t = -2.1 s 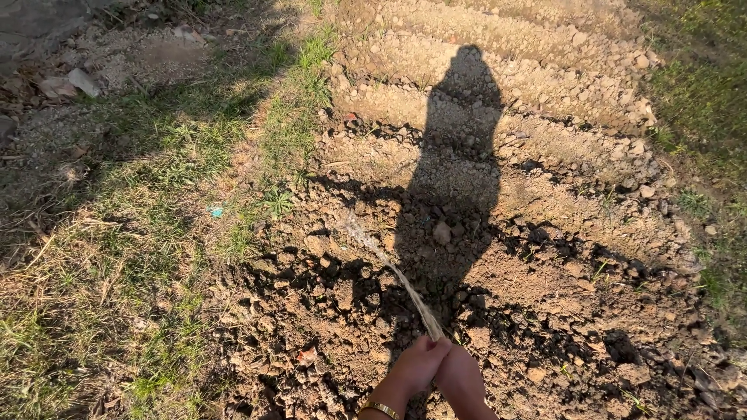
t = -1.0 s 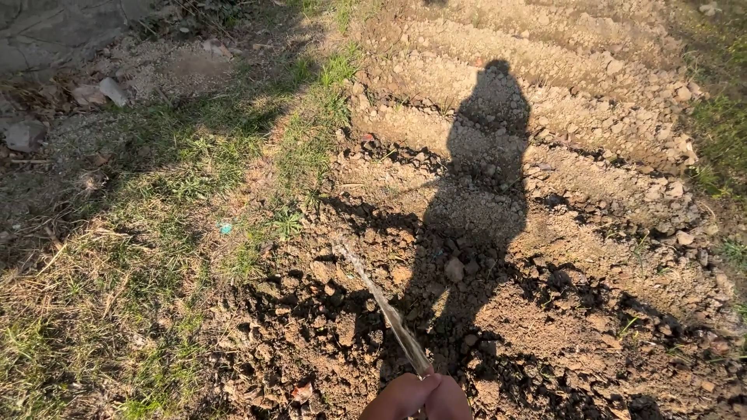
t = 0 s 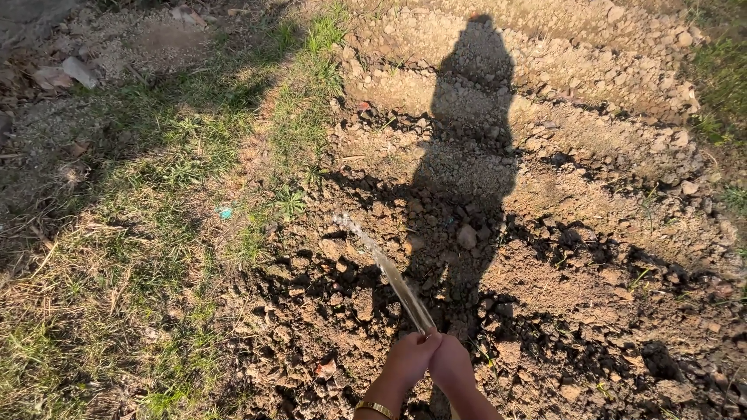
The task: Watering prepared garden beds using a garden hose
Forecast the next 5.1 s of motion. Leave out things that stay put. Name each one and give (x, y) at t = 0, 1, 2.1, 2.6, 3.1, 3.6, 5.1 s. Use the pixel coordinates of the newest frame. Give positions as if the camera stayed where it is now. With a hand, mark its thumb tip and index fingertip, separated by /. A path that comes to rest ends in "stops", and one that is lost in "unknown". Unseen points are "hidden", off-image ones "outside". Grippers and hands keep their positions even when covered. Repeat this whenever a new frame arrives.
yellowish garden hose: (431, 335) outside outside outside (465, 373) (476, 372) outside
left hand: (439, 328)/(439, 350) (438, 343)/(436, 363) (460, 359)/(445, 390) (478, 367)/(470, 399) (474, 371)/(466, 408) (484, 370)/(483, 396) (505, 393)/(492, 410)
right hand: (431, 333)/(426, 356) (430, 340)/(422, 366) (451, 353)/(441, 383) (467, 361)/(456, 389) (458, 386)/(456, 393) (474, 368)/(461, 396) (490, 395)/(479, 417)

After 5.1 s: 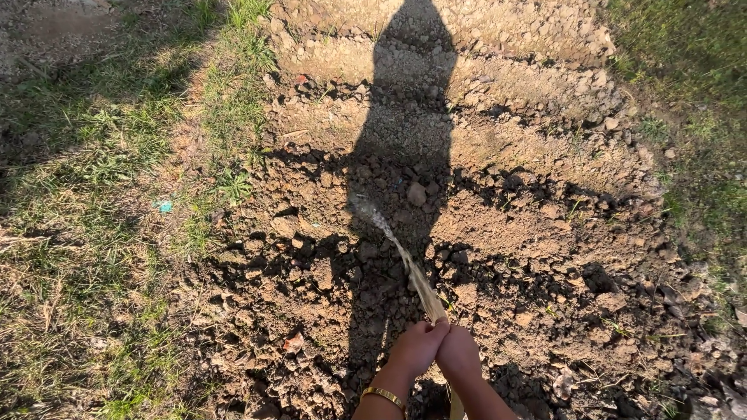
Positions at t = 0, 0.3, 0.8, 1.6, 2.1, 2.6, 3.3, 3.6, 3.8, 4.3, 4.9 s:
yellowish garden hose: (455, 404) (460, 412) (468, 419) (469, 417) outside outside outside outside outside outside outside
left hand: (448, 317)/(442, 338) (455, 322)/(450, 346) (475, 328)/(467, 353) (488, 329)/(483, 343) (494, 338)/(484, 363) (509, 353)/(493, 380) (530, 347)/(519, 371) (534, 351)/(524, 367) (533, 351)/(523, 366) (538, 360)/(520, 367) (549, 350)/(512, 326)
right hand: (441, 327)/(434, 349) (448, 335)/(445, 355) (465, 329)/(455, 360) (482, 322)/(464, 348) (484, 337)/(467, 363) (500, 353)/(478, 377) (517, 344)/(496, 365) (523, 346)/(499, 362) (522, 347)/(498, 363) (523, 356)/(498, 366) (535, 348)/(516, 371)

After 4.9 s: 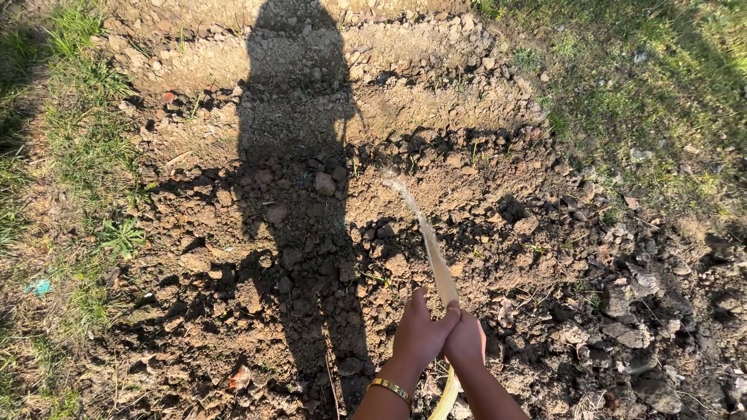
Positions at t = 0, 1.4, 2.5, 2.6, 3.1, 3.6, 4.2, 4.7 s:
yellowish garden hose: (448, 394) (471, 406) (486, 384) (488, 381) (500, 388) (509, 379) (515, 371) (522, 380)
left hand: (457, 303)/(426, 289) (488, 322)/(471, 327) (505, 304)/(488, 311) (508, 301)/(491, 309) (521, 311)/(503, 319) (534, 301)/(515, 311) (542, 295)/(526, 302) (542, 310)/(530, 312)
right hand: (455, 300)/(444, 329) (477, 318)/(460, 335) (494, 299)/(473, 320) (497, 299)/(477, 317) (512, 304)/(493, 319) (521, 297)/(504, 311) (531, 293)/(510, 310) (541, 303)/(520, 321)

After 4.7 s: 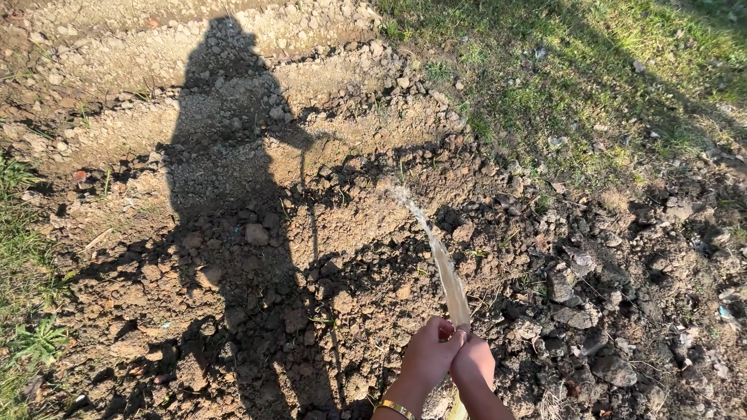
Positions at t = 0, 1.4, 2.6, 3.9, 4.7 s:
yellowish garden hose: (458, 408) (483, 393) (480, 377) (448, 368) (410, 358)
left hand: (463, 332)/(455, 336) (499, 312)/(484, 315) (513, 294)/(495, 298) (453, 298)/(440, 303) (404, 294)/(392, 301)
right hand: (465, 322)/(452, 344) (494, 316)/(485, 332) (500, 301)/(489, 314) (453, 313)/(439, 326) (409, 307)/(401, 321)

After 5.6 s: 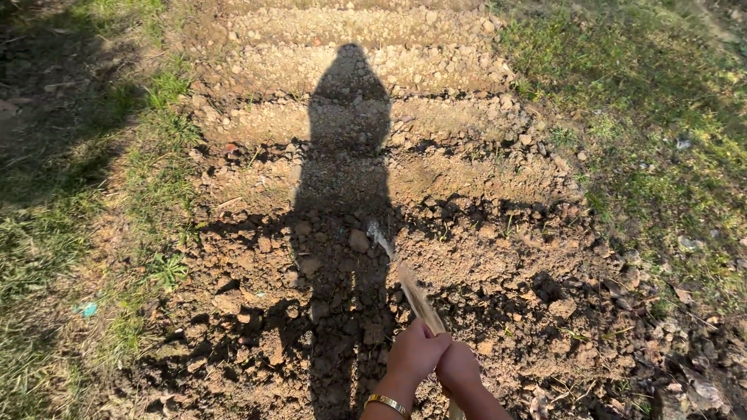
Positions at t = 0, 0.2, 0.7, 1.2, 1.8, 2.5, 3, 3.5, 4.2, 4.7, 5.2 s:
yellowish garden hose: (455, 409) (440, 411) (396, 406) (379, 402) (368, 404) (354, 409) (347, 419) outside outside (350, 407) (354, 396)
left hand: (448, 337)/(432, 344) (425, 337)/(410, 345) (369, 340)/(354, 352) (338, 347)/(326, 361) (322, 350)/(311, 366) (304, 349)/(290, 360) (298, 364)/(283, 376) (299, 366)/(286, 379) (287, 362)/(221, 362) (265, 351)/(205, 350) (138, 332)/(153, 330)
right hand: (442, 350)/(435, 365) (423, 347)/(417, 363) (372, 348)/(372, 364) (356, 351)/(357, 361) (349, 354)/(348, 367) (328, 354)/(330, 362) (327, 365)/(326, 380) (331, 368)/(331, 383) (322, 362)/(324, 372) (308, 346)/(314, 370) (310, 334)/(318, 363)

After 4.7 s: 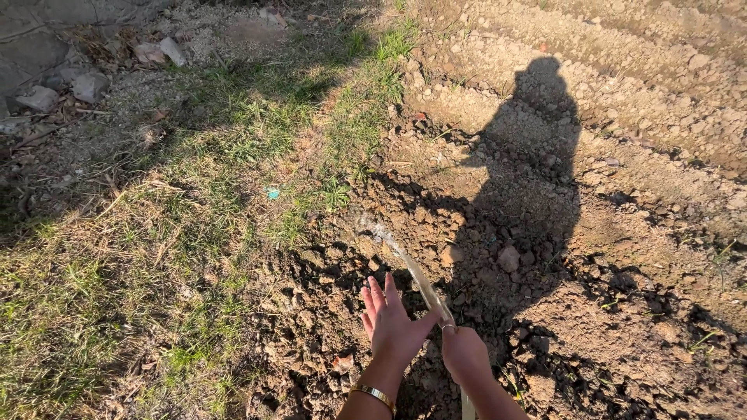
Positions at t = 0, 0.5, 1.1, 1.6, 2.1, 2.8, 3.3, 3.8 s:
yellowish garden hose: (467, 404) (481, 397) (460, 392) (443, 409) (431, 416) (429, 395) (430, 398) (439, 388)
left hand: (444, 309)/(387, 276) (376, 234)/(381, 239) (426, 300)/(412, 316) (440, 313)/(430, 328) (440, 327)/(420, 344) (441, 304)/(427, 325) (444, 309)/(428, 331) (446, 298)/(436, 312)
right hand: (448, 324)/(446, 349) (460, 315)/(459, 346) (438, 302)/(438, 331) (428, 341)/(429, 357) (421, 346)/(423, 363) (417, 312)/(422, 328) (421, 310)/(426, 329) (430, 293)/(436, 317)

